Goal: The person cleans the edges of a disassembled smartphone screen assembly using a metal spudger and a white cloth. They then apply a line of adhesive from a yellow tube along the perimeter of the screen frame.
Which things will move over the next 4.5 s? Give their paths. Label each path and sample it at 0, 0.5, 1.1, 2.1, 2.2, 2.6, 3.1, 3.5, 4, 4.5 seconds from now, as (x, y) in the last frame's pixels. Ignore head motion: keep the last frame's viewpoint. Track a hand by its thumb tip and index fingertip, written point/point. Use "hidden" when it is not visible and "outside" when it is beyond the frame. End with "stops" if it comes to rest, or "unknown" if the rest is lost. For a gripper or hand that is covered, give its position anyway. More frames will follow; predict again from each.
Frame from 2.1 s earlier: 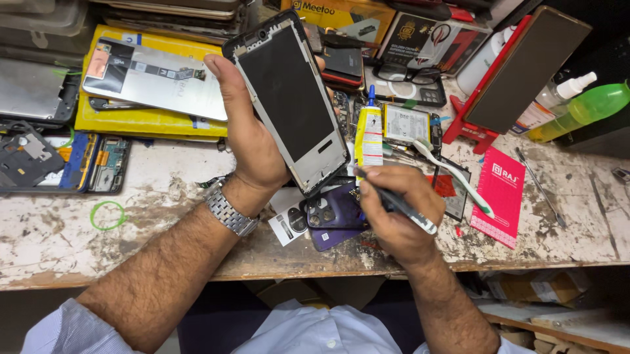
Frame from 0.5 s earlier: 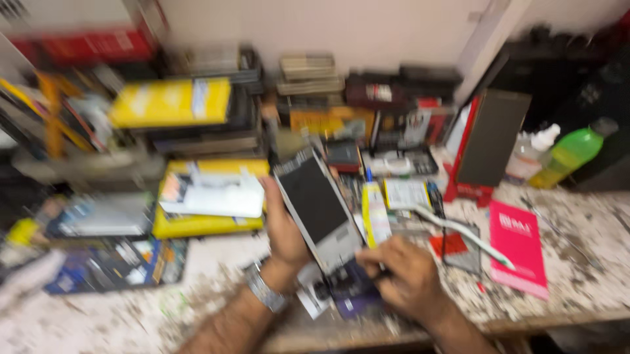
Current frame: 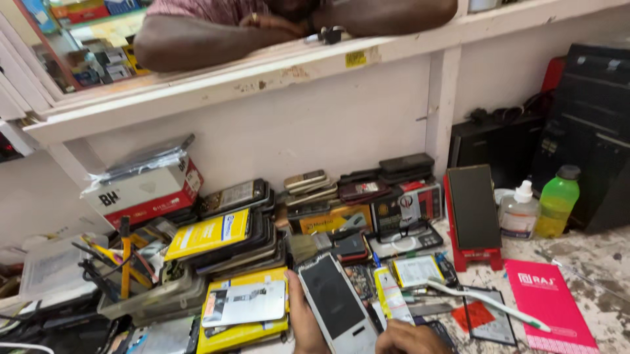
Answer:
smartphone screen frame: (336, 303) (340, 307) (327, 302) (324, 308) (323, 308) (323, 307) (325, 308) (317, 308) (330, 310) (325, 319)
metal tweezers (spudger tool): hidden hidden (427, 343) outside outside outside outside outside outside (391, 351)
left hand: (286, 274)/(336, 260) (288, 270)/(339, 257) (278, 275)/(332, 261) (273, 285)/(329, 268) (274, 285)/(327, 268) (275, 289)/(327, 271) (284, 290)/(335, 285) (270, 296)/(323, 278) (272, 299)/(340, 275) (268, 288)/(334, 272)
right hand: outside/(386, 352) (387, 348)/(388, 350) (405, 332)/(405, 331) outside outside outside outside outside outside/(337, 349) outside/(380, 343)

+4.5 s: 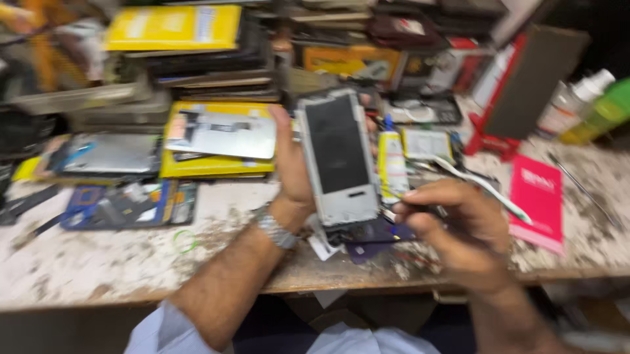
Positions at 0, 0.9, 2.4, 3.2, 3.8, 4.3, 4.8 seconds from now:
smartphone screen frame: (338, 157) (331, 147) (354, 153) (367, 173) (372, 160) (377, 155) (375, 154)
metal tweezers (spudger tool): (425, 208) (459, 184) hidden hidden hidden hidden hidden
yellow and white adhesive tube: (392, 163) (392, 163) (417, 108) (452, 119) (453, 116) (471, 111) (455, 115)
left hand: (266, 104)/(364, 101) (261, 99)/(350, 90) (321, 106)/(368, 97) (333, 126)/(389, 138) (354, 122)/(388, 120) (364, 117)/(389, 105) (371, 127)/(390, 111)
right hand: (413, 217)/(413, 197) (433, 187)/(452, 177) (446, 99)/(465, 74) (473, 101)/(438, 113) (443, 100)/(417, 123) (465, 91)/(438, 106) (450, 96)/(415, 111)

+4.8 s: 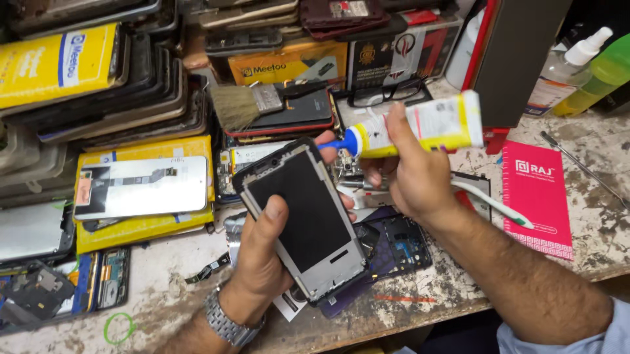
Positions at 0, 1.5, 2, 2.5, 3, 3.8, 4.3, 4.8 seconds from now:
smartphone screen frame: (301, 219) (298, 191) (276, 196) (306, 216) (308, 216) (312, 168) (143, 126) (237, 205)
yellow and white adhesive tube: (415, 127) (404, 156) (363, 188) (377, 219) (377, 218) (384, 162) (341, 145) (303, 129)
small blue tube cap: (328, 146) (307, 118) (277, 89) (344, 117) (345, 118) (407, 37) (221, 266) (224, 269)
left hand: (274, 200)/(323, 145) (242, 168)/(335, 147) (204, 156)/(308, 135) (277, 173)/(356, 171) (277, 174)/(356, 171) (277, 115)/(314, 100) (13, 95)/(95, 83) (164, 169)/(243, 130)
right hand: (400, 109)/(363, 132) (380, 141)/(385, 109) (346, 200)/(361, 152) (334, 120)/(342, 137) (343, 113)/(338, 127) (407, 43)/(405, 46) (240, 258)/(234, 243) (333, 143)/(317, 149)

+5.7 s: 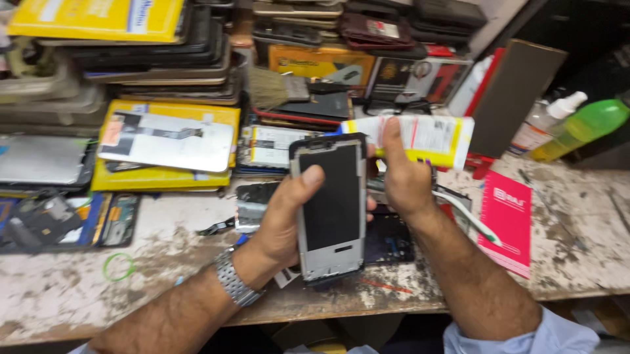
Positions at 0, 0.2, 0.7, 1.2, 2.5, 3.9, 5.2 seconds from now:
smartphone screen frame: (331, 208) (325, 207) (325, 207) (343, 212) (342, 213) (331, 209) (322, 203)
yellow and white adhesive tube: (408, 140) (415, 131) (432, 158) (406, 184) (402, 187) (392, 192) (370, 212)
left hand: (311, 166)/(362, 163) (266, 145)/(357, 147) (272, 143)/(351, 153) (297, 151)/(354, 151) (297, 153)/(352, 152) (295, 146)/(361, 163) (279, 134)/(346, 150)
right hand: (398, 119)/(374, 133) (400, 112)/(379, 127) (405, 135)/(377, 139) (372, 159)/(376, 175) (371, 159)/(373, 167) (362, 165)/(366, 178) (337, 189)/(347, 195)

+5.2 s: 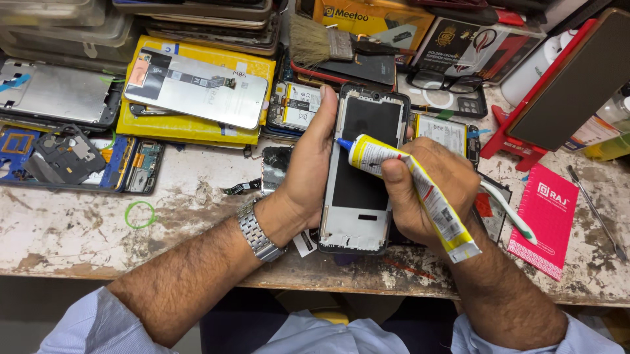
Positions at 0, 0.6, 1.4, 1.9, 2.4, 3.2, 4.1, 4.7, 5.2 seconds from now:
smartphone screen frame: (363, 171) (360, 157) (352, 147) (346, 145) (341, 136) (321, 116) (306, 105) (294, 97) (283, 89)
yellow and white adhesive tube: (418, 187) (412, 195) (404, 212) (399, 220) (394, 229) (393, 234) (398, 213) (413, 192) (414, 179)
left hand: (325, 87)/(400, 114) (317, 79)/(393, 96) (303, 74)/(382, 93) (298, 67)/(377, 105) (283, 67)/(360, 89) (266, 59)/(340, 77) (238, 56)/(312, 64) (217, 46)/(298, 53) (210, 44)/(289, 47)
right hand: (385, 157)/(393, 165) (376, 170)/(386, 174) (365, 186)/(374, 185) (359, 194)/(366, 193) (352, 206)/(362, 207) (349, 212)/(357, 213) (357, 195)/(367, 205) (372, 172)/(383, 185) (380, 159)/(391, 176)

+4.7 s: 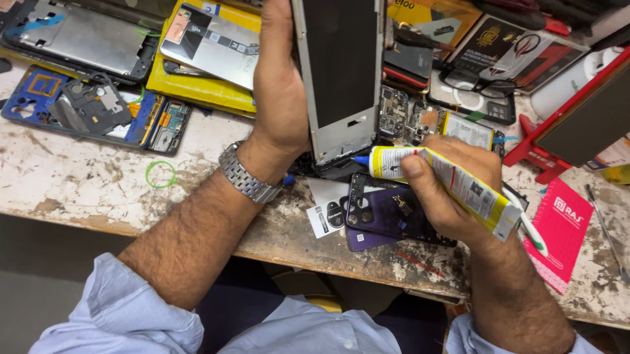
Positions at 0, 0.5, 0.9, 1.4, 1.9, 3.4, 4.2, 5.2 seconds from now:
smartphone screen frame: (342, 67) (333, 56) (339, 58) (329, 55) (379, 130) (402, 154) (416, 139) (426, 146)
yellow and white adhesive tube: (448, 183) (450, 169) (447, 167) (423, 166) (554, 125) (519, 137) (529, 137) (524, 137)
left hand: (272, 1)/(354, 19) outside/(347, 11) (304, 28)/outside outside (332, 27)/(427, 72) (375, 53)/(444, 80) (387, 62)/(432, 44) (405, 75)/(442, 55)
right hand: (407, 157)/(415, 172) (417, 145)/(425, 164) (413, 143)/(422, 157) (407, 142)/(424, 147) (530, 90)/(497, 93) (498, 96)/(497, 103) (507, 94)/(498, 105) (502, 95)/(491, 108)

